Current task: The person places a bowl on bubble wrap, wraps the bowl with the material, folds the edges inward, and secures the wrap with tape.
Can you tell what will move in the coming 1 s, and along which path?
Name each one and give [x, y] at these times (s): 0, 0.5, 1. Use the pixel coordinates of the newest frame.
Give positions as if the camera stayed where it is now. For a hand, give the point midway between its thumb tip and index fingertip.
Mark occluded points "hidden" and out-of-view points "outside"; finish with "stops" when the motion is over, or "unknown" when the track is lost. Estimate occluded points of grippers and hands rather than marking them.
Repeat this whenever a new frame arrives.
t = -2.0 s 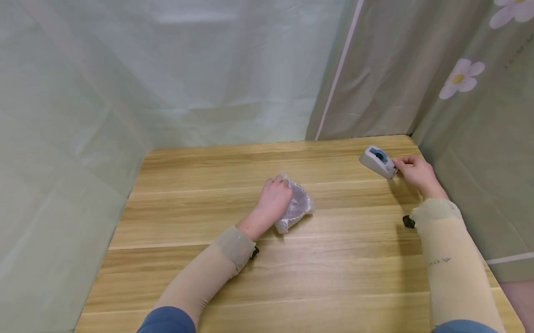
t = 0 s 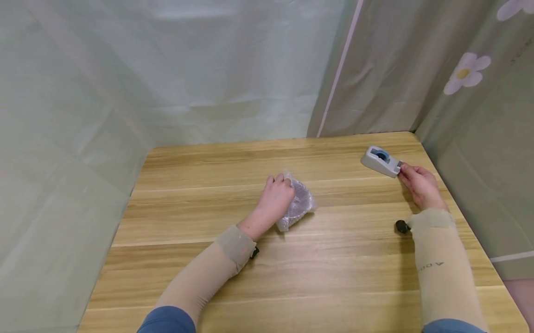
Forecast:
strip of clear tape: hidden [403, 170] [403, 181]

